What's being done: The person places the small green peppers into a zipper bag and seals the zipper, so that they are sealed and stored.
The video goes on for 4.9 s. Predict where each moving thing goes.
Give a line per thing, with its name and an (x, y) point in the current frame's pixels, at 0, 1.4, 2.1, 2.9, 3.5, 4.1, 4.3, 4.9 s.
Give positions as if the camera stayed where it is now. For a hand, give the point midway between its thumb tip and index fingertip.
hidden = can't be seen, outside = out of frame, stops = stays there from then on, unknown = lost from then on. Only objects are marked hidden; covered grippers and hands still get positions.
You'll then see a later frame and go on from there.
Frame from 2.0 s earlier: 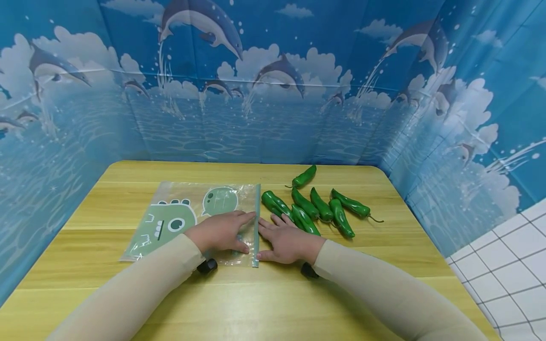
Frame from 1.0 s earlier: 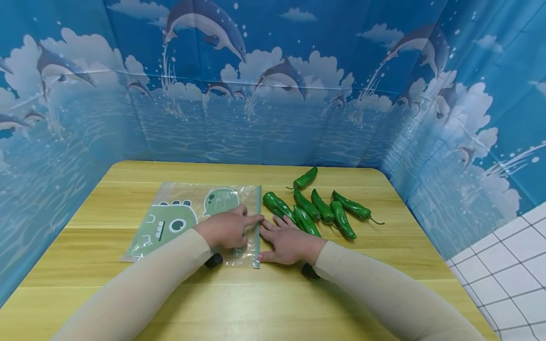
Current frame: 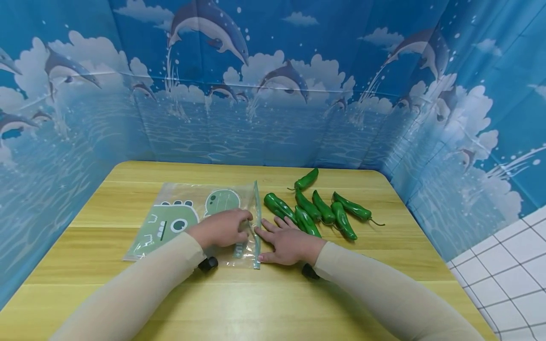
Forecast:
left hand: (259, 226) (261, 232) (258, 230) (255, 240) (250, 240) stops

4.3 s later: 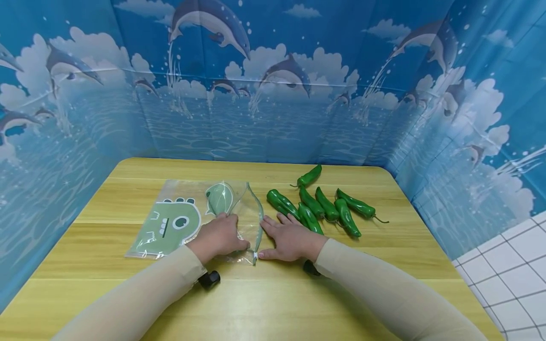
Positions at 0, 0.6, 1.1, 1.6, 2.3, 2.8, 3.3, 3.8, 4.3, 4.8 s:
clear zipper bag with green dinosaur print: (200, 220) (199, 219) (200, 219) (200, 217) (201, 216) (200, 216) (200, 215) (198, 215) (196, 213) (199, 206)
blunt green pepper: (282, 203) (282, 203) (282, 203) (282, 203) (283, 203) (282, 202) (277, 203) (265, 223) (261, 224) (259, 223)
left hand: (250, 234) (250, 234) (250, 234) (250, 232) (250, 231) (250, 231) (251, 230) (249, 225) (252, 221) (253, 219)

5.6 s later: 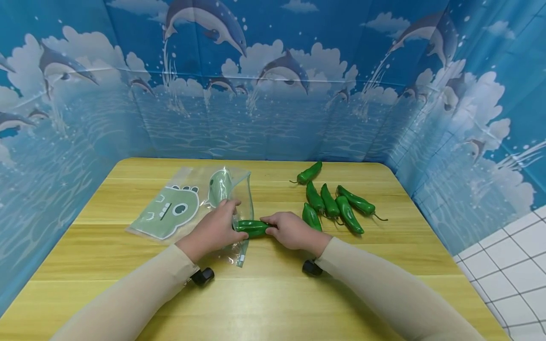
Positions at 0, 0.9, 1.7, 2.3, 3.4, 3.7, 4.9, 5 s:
blunt green pepper: (250, 228) (245, 231) (241, 234) (236, 233) (235, 230) (232, 227) (231, 224) (231, 223)
right hand: (271, 224) (269, 226) (265, 230) (258, 230) (252, 230) (261, 225) (286, 214) (298, 214)

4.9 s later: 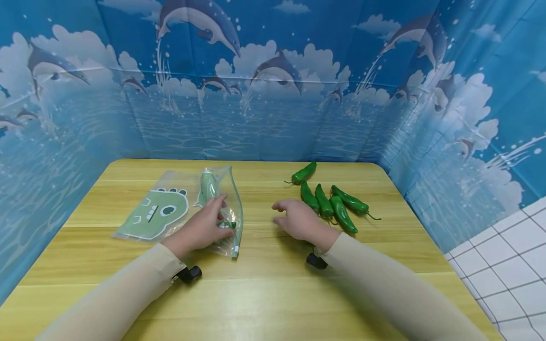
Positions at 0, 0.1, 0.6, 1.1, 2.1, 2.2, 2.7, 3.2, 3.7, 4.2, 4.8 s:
pointed green pepper with long stem: hidden hidden (298, 222) (298, 222) (285, 209) (282, 209) (267, 210) (259, 213) (253, 217) (248, 219) (248, 218)
right hand: (281, 214) (292, 214) (310, 225) (310, 225) (299, 209) (295, 208) (281, 210) (273, 212) (267, 214) stops

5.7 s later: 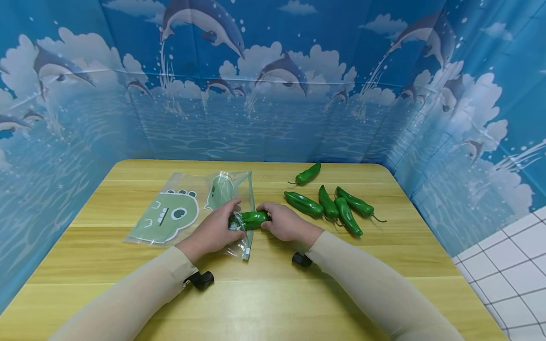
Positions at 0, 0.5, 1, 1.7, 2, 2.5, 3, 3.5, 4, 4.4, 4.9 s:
pointed green pepper with long stem: (250, 220) (248, 220) (246, 220) (243, 221) (242, 221) (239, 221) (236, 222) (234, 221) stops
right hand: (267, 218) (266, 217) (263, 216) (263, 216) (268, 218) (261, 217) (260, 220) (262, 220) (255, 222) stops

